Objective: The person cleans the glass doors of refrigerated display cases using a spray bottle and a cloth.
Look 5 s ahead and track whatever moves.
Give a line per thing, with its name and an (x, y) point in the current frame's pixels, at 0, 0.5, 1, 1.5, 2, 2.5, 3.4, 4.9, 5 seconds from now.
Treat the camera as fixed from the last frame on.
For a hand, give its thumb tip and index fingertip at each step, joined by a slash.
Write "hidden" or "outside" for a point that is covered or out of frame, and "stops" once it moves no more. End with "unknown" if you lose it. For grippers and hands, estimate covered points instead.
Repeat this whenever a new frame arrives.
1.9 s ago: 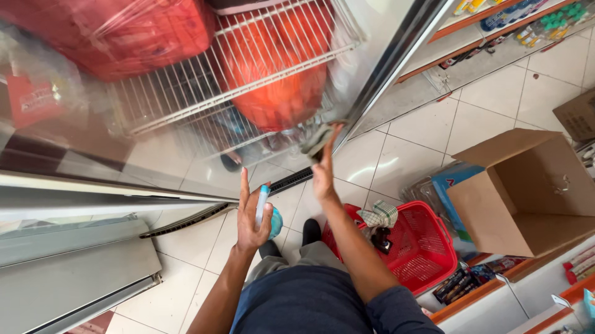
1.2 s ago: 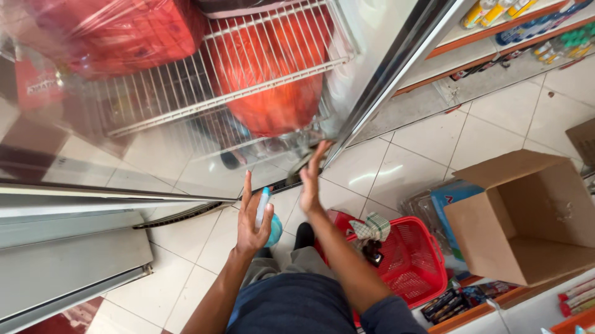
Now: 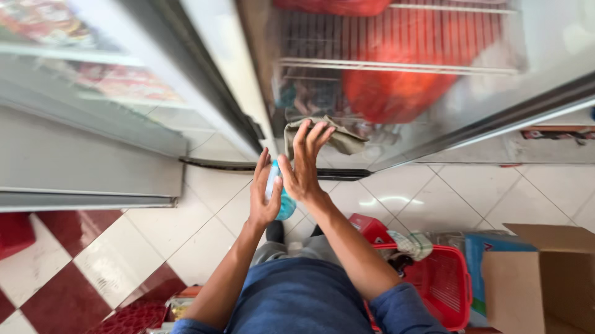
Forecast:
blue spray bottle: (282, 195) (254, 184) (262, 177) (256, 175) (254, 176) (252, 177) (278, 196) (373, 205) (372, 205)
olive-grey cloth: (325, 135) (322, 154) (358, 121) (311, 151) (340, 119) (307, 147) (329, 149) (425, 151) (427, 147)
left hand: (280, 178)/(281, 163) (252, 164)/(255, 148) (259, 153)/(262, 133) (251, 150)/(252, 130) (250, 150)/(251, 127) (248, 153)/(247, 128) (282, 183)/(280, 150) (380, 189)/(378, 156) (380, 189)/(378, 156)
right hand: (282, 157)/(308, 125) (319, 172)/(306, 149) (328, 129)/(345, 109) (293, 169)/(291, 143) (314, 129)/(341, 108) (302, 143)/(346, 141) (328, 143)/(360, 141) (412, 146)/(441, 146) (409, 148)/(441, 142)

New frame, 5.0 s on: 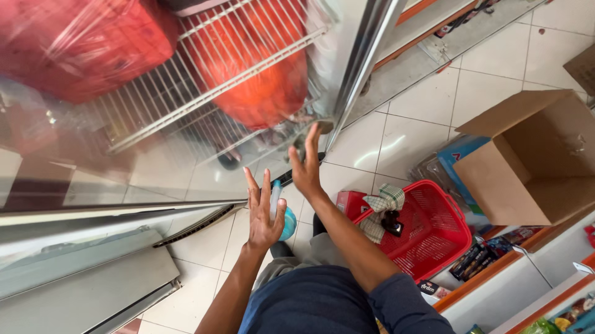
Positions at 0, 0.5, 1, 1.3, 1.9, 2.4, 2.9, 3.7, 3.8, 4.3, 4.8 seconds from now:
blue spray bottle: (284, 217) (289, 206) (278, 207) (267, 215) (214, 241) (226, 233) (237, 243) (245, 252) (243, 245) (244, 246) (239, 253)
olive-grey cloth: (311, 135) (320, 137) (337, 118) (319, 132) (227, 182) (261, 163) (229, 194) (271, 206) (270, 197) (270, 202) (267, 222)
left hand: (283, 198)/(266, 170) (285, 190)/(267, 165) (271, 190)/(251, 170) (258, 199)/(239, 180) (200, 227)/(179, 213) (215, 216)/(202, 199) (230, 226)/(234, 209) (200, 219)/(232, 200) (200, 215)/(232, 198) (220, 217)/(236, 198) (233, 221)/(248, 211)
right hand: (294, 144)/(321, 123) (305, 141)/(329, 126) (317, 125)/(340, 104) (296, 156)/(296, 138) (232, 200)/(211, 195) (262, 171)/(249, 176) (244, 190)/(234, 186) (291, 192)/(286, 188) (295, 187)/(293, 183) (286, 195)/(294, 170) (279, 210)/(287, 203)

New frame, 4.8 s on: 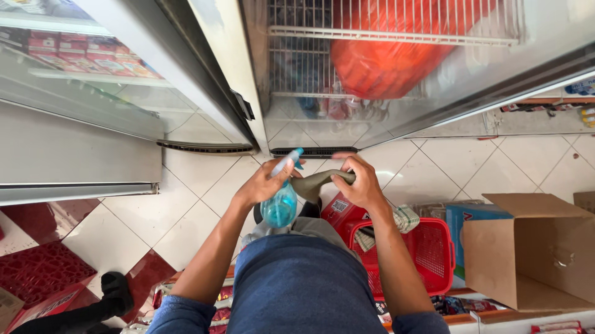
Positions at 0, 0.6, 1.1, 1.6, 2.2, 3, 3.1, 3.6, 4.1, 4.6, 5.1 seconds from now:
blue spray bottle: (280, 195) (289, 194) (244, 177) (249, 173) (287, 178) (321, 173) (320, 168) (327, 171) (331, 175) (324, 174) (306, 167)
olive-grey cloth: (318, 181) (310, 164) (284, 126) (331, 137) (364, 130) (359, 147) (346, 131) (370, 132) (396, 133) (368, 127) (371, 127)
left hand: (295, 163)/(302, 162) (276, 155)/(297, 156) (225, 146)/(244, 142) (250, 142)/(260, 138) (296, 150)/(302, 148) (344, 148)/(335, 153) (336, 144)/(331, 144) (339, 155)/(342, 137) (343, 159)/(342, 137) (336, 156)/(336, 138) (317, 151)/(315, 134)
right hand: (332, 176)/(343, 173) (305, 167)/(307, 148) (265, 126)/(266, 126) (332, 132)/(340, 130) (374, 124)/(385, 132) (372, 146)/(367, 144) (360, 131)/(357, 126) (395, 132)/(379, 124) (414, 138)/(405, 127) (395, 137)/(376, 123) (364, 127)/(364, 124)

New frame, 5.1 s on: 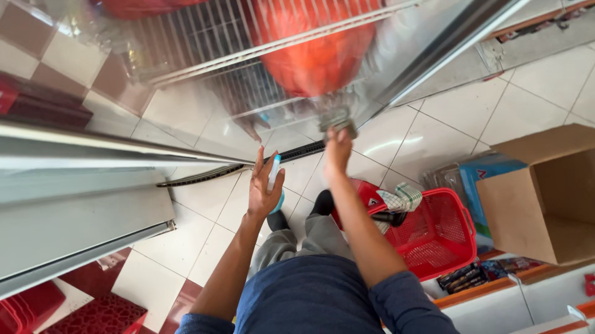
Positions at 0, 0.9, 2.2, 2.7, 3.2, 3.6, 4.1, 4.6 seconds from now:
blue spray bottle: (276, 190) (211, 213) (268, 215) (319, 212) (388, 197) (413, 196) (406, 194) (396, 199)
olive-grey cloth: (338, 124) (289, 145) (309, 200) (357, 231) (421, 215) (433, 210) (423, 219) (407, 217)
white and green checkered cloth: (401, 199) (401, 199) (401, 199) (401, 199) (401, 199) (401, 199) (441, 239) hidden
left hand: (283, 172)/(276, 154) (207, 192)/(205, 179) (282, 222)/(288, 208) (345, 231)/(348, 223) (410, 219)/(414, 213) (421, 210)/(427, 203) (404, 221)/(416, 217) (397, 218)/(416, 215)
right hand: (331, 127)/(331, 123) (286, 150)/(291, 141) (328, 199)/(326, 195) (364, 221)/(358, 230) (408, 261)/(405, 258) (429, 237)/(427, 240) (414, 229)/(423, 236) (391, 220)/(394, 225)

